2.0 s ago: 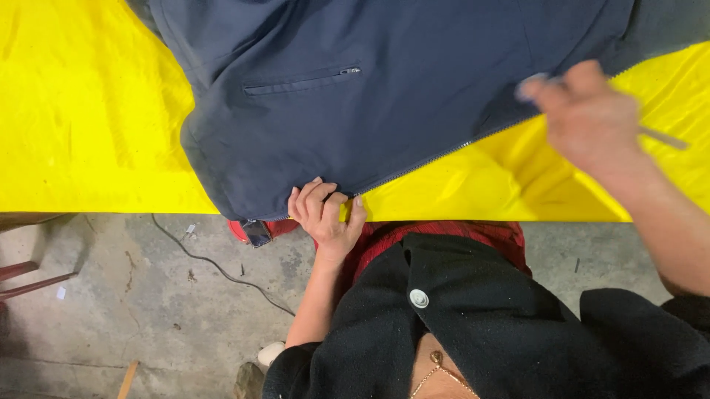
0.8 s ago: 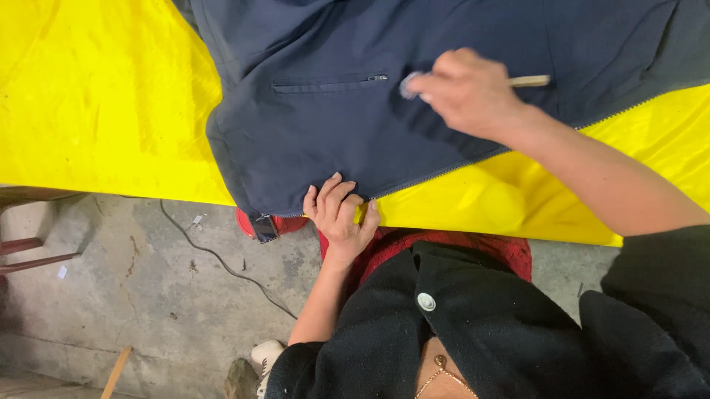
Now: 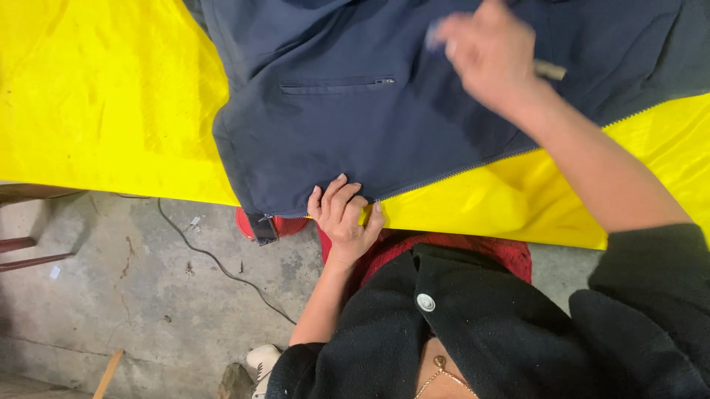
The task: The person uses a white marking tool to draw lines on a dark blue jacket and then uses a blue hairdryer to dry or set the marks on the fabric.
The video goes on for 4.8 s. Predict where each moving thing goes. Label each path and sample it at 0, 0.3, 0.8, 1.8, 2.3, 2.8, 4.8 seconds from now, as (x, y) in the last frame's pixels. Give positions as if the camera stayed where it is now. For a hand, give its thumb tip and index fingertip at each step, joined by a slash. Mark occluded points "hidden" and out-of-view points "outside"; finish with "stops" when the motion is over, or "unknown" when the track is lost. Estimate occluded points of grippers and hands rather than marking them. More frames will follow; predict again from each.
small wooden-handled brush: (496, 54) (582, 37) (630, 140) (448, 113) (453, 99) (414, 74) hidden
right hand: (453, 46)/(440, 37) (537, 19)/(515, 8) (561, 143)/(533, 136) (405, 116)/(391, 104) (409, 100)/(395, 89) (372, 70)/(361, 62) unknown

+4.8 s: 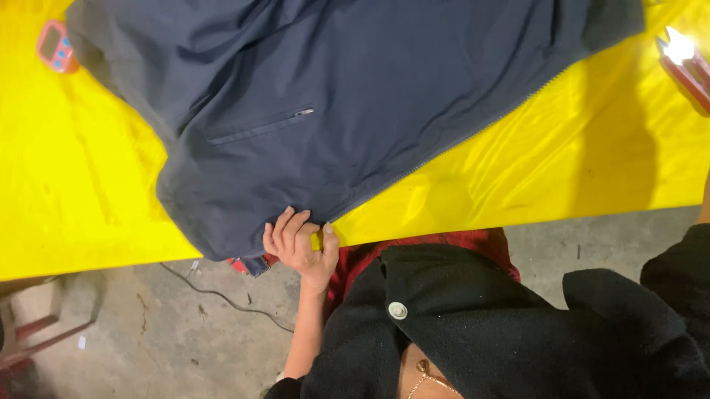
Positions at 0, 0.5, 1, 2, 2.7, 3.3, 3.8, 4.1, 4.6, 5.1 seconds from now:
small white spray bottle: hidden hidden (500, 26) hidden (483, 101) (452, 103) (431, 20) (390, 106) (348, 56) (341, 78)
left hand: (327, 223)/(319, 232) (324, 222)/(318, 231) (338, 222)/(325, 213) (475, 233)/(484, 156) (473, 232)/(482, 160) (474, 228)/(485, 157) stops

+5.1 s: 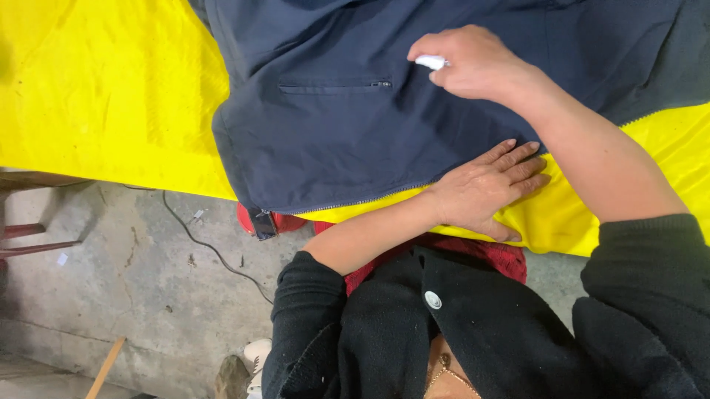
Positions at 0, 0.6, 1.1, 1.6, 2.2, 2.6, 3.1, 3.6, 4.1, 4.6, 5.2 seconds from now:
dark blue jacket: (419, 82) (419, 82) (419, 82) (419, 82) (419, 82) (419, 82) (419, 82) (419, 82) (419, 82) (419, 82) (408, 91)
small white spray bottle: (434, 62) (376, 41) (487, 22) (447, 88) (434, 131) (586, 84) (549, 32) (469, 66) (386, 103) (380, 90) (365, 112)
left hand: (516, 241)/(547, 178) (517, 241)/(547, 180) (519, 238)/(542, 182) (415, 175)/(409, 165) (380, 176)/(339, 132) (383, 178)/(340, 133) (380, 179)/(344, 135) (373, 179)/(333, 138) (358, 184)/(308, 142) (318, 182)/(262, 158) (251, 199)/(218, 181)
right hand: (438, 69)/(412, 50) (377, 62)/(359, 32) (474, 41)/(474, 24) (438, 104)/(423, 76) (427, 144)/(421, 115) (554, 95)/(570, 66) (522, 40)/(531, 26) unknown

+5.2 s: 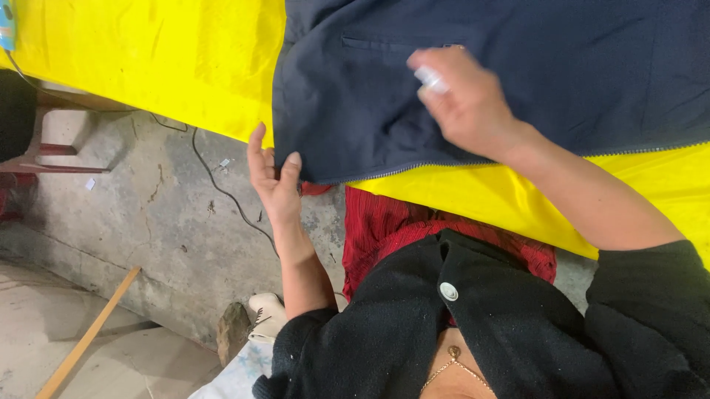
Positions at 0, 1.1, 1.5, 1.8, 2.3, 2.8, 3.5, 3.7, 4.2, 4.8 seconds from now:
dark blue jacket: (494, 61) (501, 57) (497, 49) (499, 40) (509, 66) (515, 61) (547, 46) (560, 44) (544, 58) (539, 59)
small white spray bottle: (433, 80) (549, 84) (658, 7) outside outside (667, 59) (654, 46) (691, 40) (665, 45) (691, 35)
left hand: (295, 154)/(265, 129) (286, 146)/(274, 122) (290, 63)/(270, 36) (285, 43)/(285, 24) (270, 142)/(275, 136) (374, 128)/(375, 108) outside outside (543, 112)/(533, 17) (558, 184)/(584, 118)
right hand: (426, 96)/(411, 75) (525, 103)/(521, 64) (661, 18)/outside outside (707, 110)/(705, 114) (635, 76)/(637, 44) (628, 38)/(652, 8) (655, 23)/outside (639, 12)/outside (655, 54)/outside

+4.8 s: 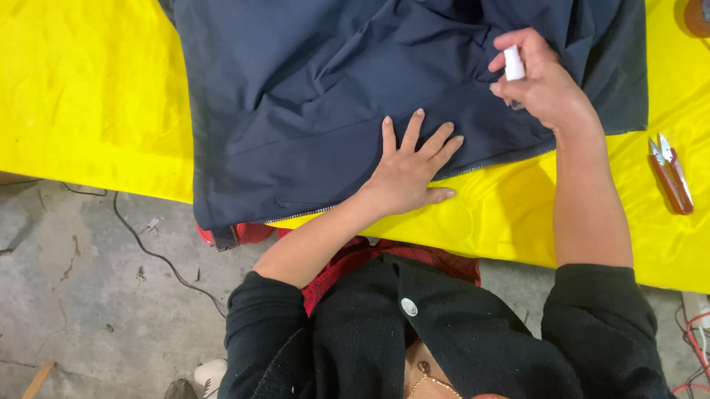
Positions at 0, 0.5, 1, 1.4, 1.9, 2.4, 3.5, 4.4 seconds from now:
small white spray bottle: (515, 71) (495, 76) (476, 71) (496, 62) (419, 124) (465, 96) (434, 93) (430, 119)
left hand: (455, 195)/(462, 139) (452, 189)/(454, 133) (438, 197)/(431, 145) (418, 191)/(390, 130) (416, 192)/(407, 144) (416, 191)/(409, 143) (412, 189)/(419, 156) (396, 200)/(385, 156)
right hand: (496, 86)/(499, 46) (474, 88)/(471, 54) (459, 85)/(469, 41) (482, 74)/(494, 33) (414, 136)/(405, 106) (455, 118)/(451, 85) (428, 113)/(425, 86) (429, 126)/(414, 104)

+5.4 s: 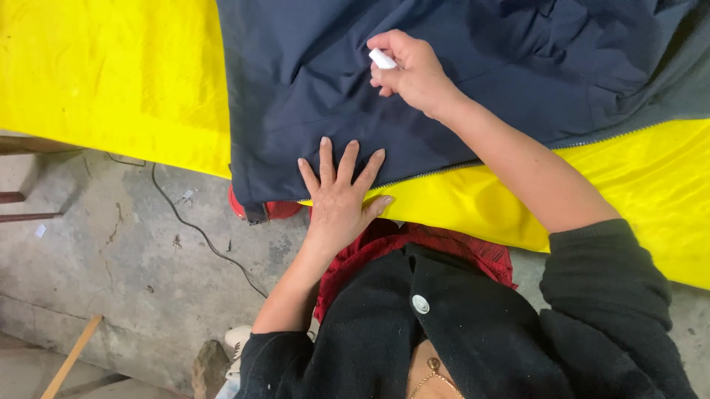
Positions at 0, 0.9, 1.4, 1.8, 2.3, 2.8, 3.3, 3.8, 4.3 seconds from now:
small white spray bottle: (384, 61) (546, 70) (562, 41) (564, 14) (536, 47) (458, 70) (442, 107) (478, 60) (589, 85)
left hand: (389, 195)/(381, 152) (379, 181)/(371, 164) (378, 181)/(371, 165) (378, 181)/(370, 167) (378, 179)/(370, 166) (378, 184)/(371, 165) (376, 179)/(370, 166) stops
right hand: (367, 91)/(361, 59) (522, 87)/(525, 47) (538, 56)/(541, 24) (549, 22)/outside (512, 67)/(519, 34) (442, 83)/(442, 55) (442, 112)/(427, 92) (461, 76)/(467, 49) (559, 89)/(579, 65)

